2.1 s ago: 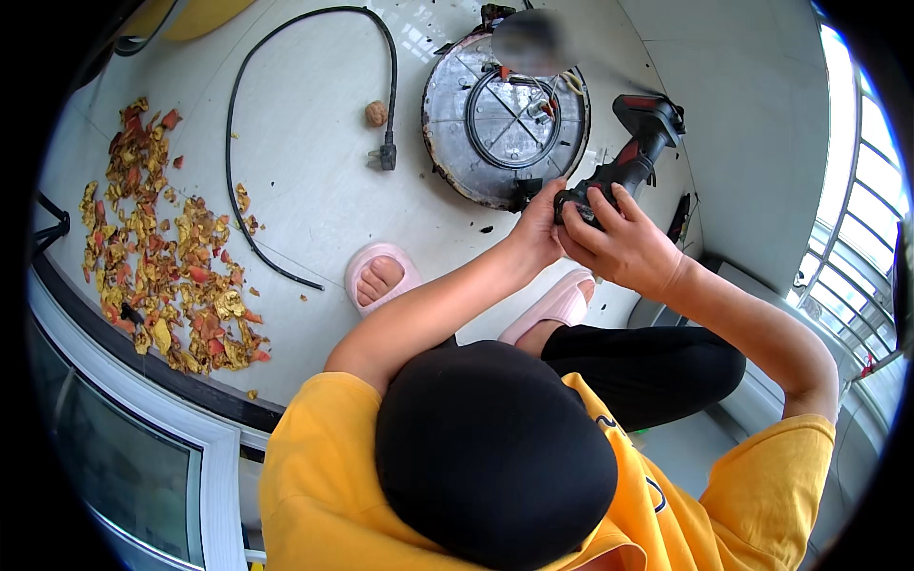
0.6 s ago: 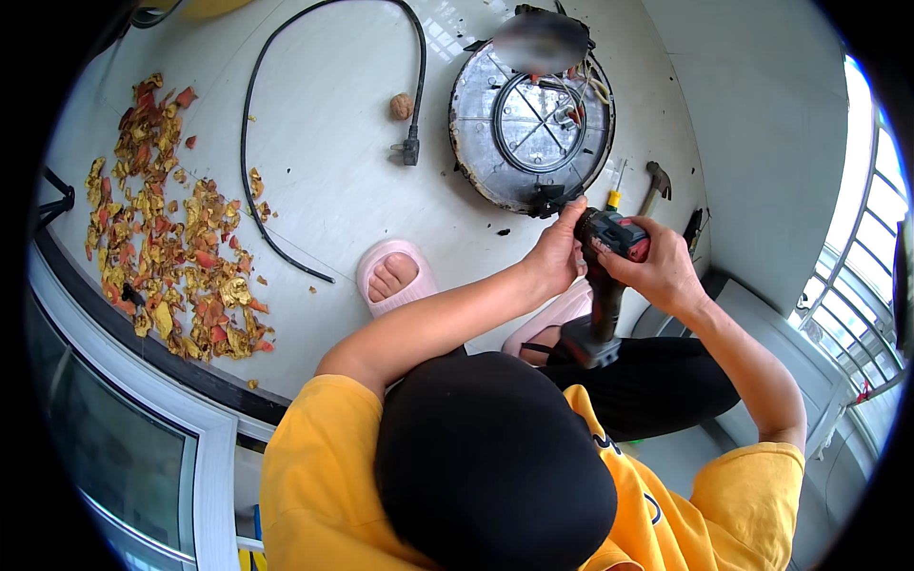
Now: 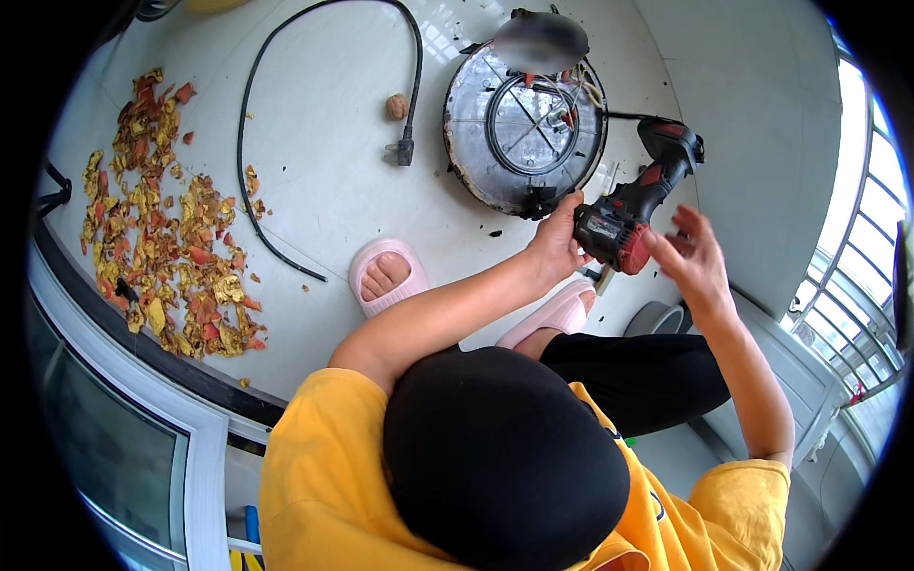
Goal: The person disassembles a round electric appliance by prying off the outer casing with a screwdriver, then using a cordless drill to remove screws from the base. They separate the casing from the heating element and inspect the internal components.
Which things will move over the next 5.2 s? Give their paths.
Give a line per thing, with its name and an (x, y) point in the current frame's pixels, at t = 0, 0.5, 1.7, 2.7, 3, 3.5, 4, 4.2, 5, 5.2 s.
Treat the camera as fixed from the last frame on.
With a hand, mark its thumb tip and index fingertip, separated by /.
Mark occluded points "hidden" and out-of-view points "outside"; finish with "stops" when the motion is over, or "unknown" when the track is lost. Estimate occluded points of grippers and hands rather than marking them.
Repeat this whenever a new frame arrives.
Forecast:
black and red cordless drill: (628, 214) (588, 257) (639, 193) (641, 278) (714, 279) (687, 297) (663, 267) (657, 264) stops
black plastic handle piece: (537, 201) (537, 201) (537, 201) (537, 201) (537, 201) (537, 201) (537, 201) (537, 201) (426, 130) (422, 9)
left hand: (578, 194)/(591, 204) (542, 252)/(556, 270) (580, 189)/(603, 202) (490, 252)/(486, 252) (523, 208)/(516, 191) (586, 256)/(584, 250) (495, 169)/(488, 163) (509, 185)/(502, 172) (368, 142)/(355, 130) (325, 24)/(308, 12)
right hand: (644, 239)/(682, 208) (626, 254)/(602, 217) (617, 275)/(608, 226) (650, 288)/(631, 247) (668, 303)/(681, 266) (656, 314)/(636, 286) (649, 276)/(637, 264) (645, 276)/(637, 263) (632, 282)/(623, 297) (629, 272)/(622, 280)

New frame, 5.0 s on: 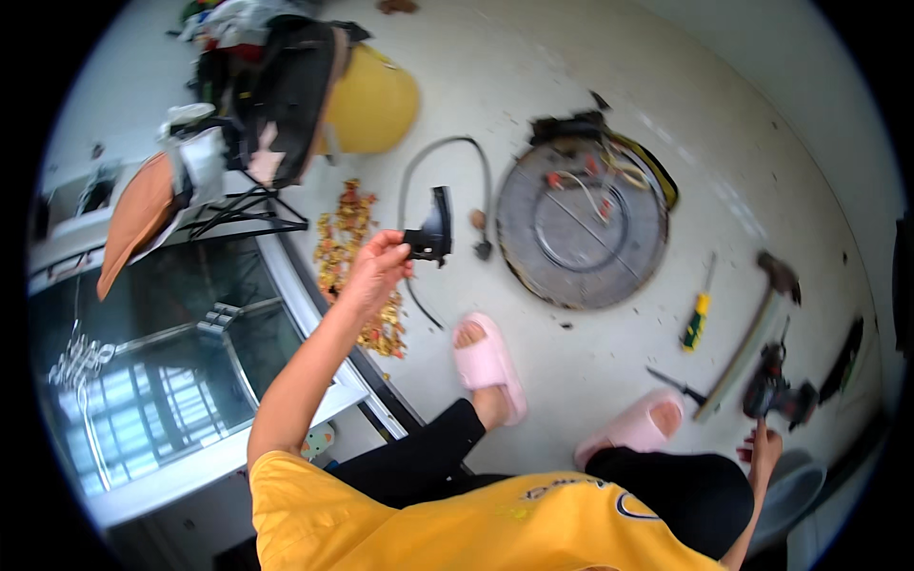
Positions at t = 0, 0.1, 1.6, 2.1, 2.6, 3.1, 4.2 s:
round metal heating plate with wires: (583, 223) (583, 223) (587, 221) (589, 232) (579, 227) (608, 246) (613, 245)
black plastic handle piece: (431, 236) (381, 184) hidden hidden hidden hidden hidden
left hand: (406, 242)/(403, 236) (354, 199)/(352, 193) (508, 175)/(509, 176) (504, 197)/(507, 192) (489, 198)/(489, 190) (526, 226)/(523, 219) (583, 160)/(577, 152)
right hand: (763, 412)/(752, 431) (756, 397)/(750, 407) (667, 263)/(664, 260) (665, 281)/(671, 277) (663, 264)/(672, 270) (689, 269)/(698, 274) (687, 269)/(697, 272)

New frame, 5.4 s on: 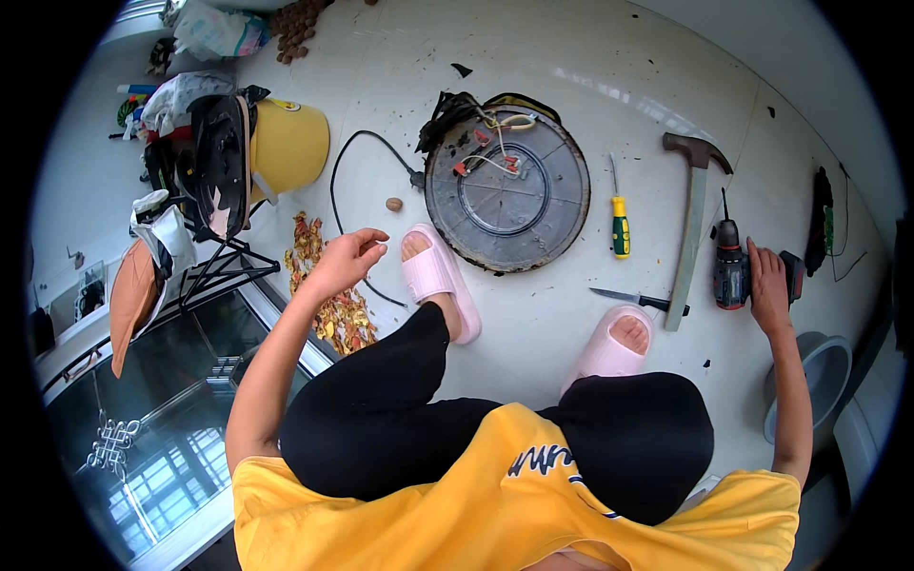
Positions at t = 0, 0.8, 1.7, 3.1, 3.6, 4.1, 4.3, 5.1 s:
black and red cordless drill: (735, 274) (595, 173) (425, 131) (432, 115) (436, 105) (451, 121) (450, 121) (432, 105)
round metal heating plate with wires: (507, 190) (507, 190) (500, 187) (490, 184) (476, 174) stops
left hand: (384, 249)/(386, 239) (407, 189)/(410, 183) (451, 142)/(451, 134) (438, 164)/(442, 150) (441, 163)/(427, 148) (444, 177)/(432, 160) (443, 166)/(430, 150) (445, 155)/(422, 137)
right hand: (764, 287)/(753, 240) (599, 242)/(636, 212) (436, 174)/(479, 164) (445, 151)/(482, 143) (457, 144)/(479, 136) (467, 165)/(490, 155) (463, 161)/(492, 155) (445, 148)/(482, 141)

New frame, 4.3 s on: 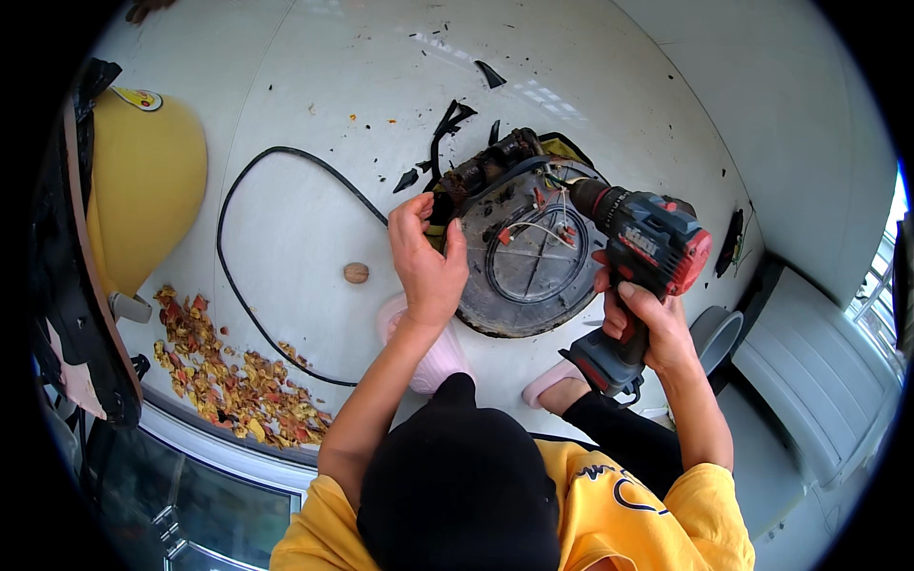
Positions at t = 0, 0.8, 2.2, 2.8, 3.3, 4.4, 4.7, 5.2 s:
black and red cordless drill: (647, 254) (661, 246) (656, 228) (641, 217) (635, 219) (626, 192) (621, 191) (627, 198)
left hand: (453, 223)/(431, 197) (478, 216)/(442, 184) (505, 184)/(481, 140) (507, 183)/(487, 146) stops
right hand: (623, 289)/(602, 254) (636, 289)/(615, 248) (635, 273)/(610, 236) (616, 256)/(601, 233) (608, 259)/(590, 233) (610, 247)/(590, 221) (590, 240)/(575, 219) (664, 189)/(637, 170)

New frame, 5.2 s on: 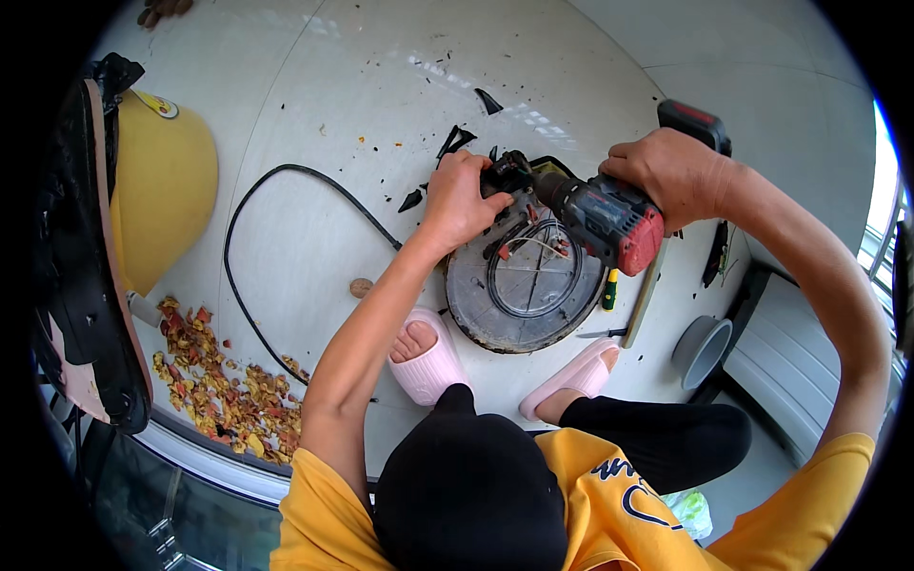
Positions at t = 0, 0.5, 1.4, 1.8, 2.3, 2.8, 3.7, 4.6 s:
black and red cordless drill: (617, 214) (644, 225) (670, 268) (646, 227) (628, 212) (682, 240) (668, 275) (680, 290)
left hand: (505, 200)/(488, 168) (507, 201)/(487, 167) (488, 167)/(501, 162) (490, 189)/(499, 178) (468, 180)/(457, 168) (418, 195)/(411, 181) (430, 287)/(433, 286) (441, 295)/(437, 287)
right hand: (651, 205)/(625, 188) (679, 201)/(642, 180) (668, 303)/(661, 279) (654, 285)/(627, 252) (629, 268)/(603, 235) (685, 271)/(699, 249) (667, 294)/(684, 277) (598, 267)/(584, 269)

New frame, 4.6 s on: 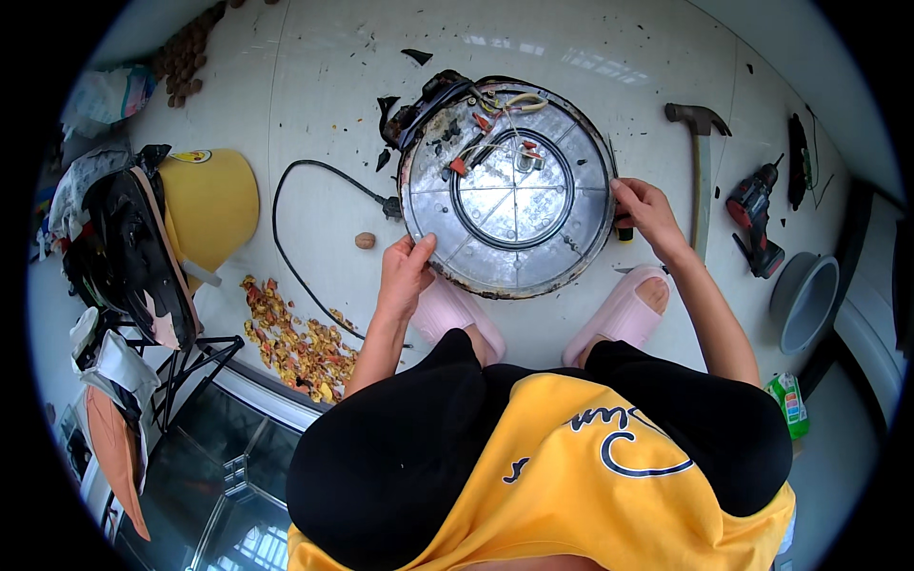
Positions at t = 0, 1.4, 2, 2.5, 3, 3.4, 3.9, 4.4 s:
round metal heating plate with wires: (508, 191) (480, 224) (467, 201) (455, 209) (638, 146) (606, 148) (484, 172) (494, 164)
left hand: (430, 236)/(438, 232) (324, 185)/(325, 190) (326, 234)/(349, 209) (366, 270)/(345, 221) (685, 285)/(658, 139) (566, 222)/(485, 95) (377, 232)/(358, 170) (329, 168)/(328, 151)
right hand: (612, 182)/(608, 191) (523, 297)/(511, 284) (493, 290)/(476, 279) (517, 237)/(490, 251) (506, 240)/(468, 237) (501, 227)/(470, 228) (494, 241)/(474, 241) (479, 267)/(450, 276)

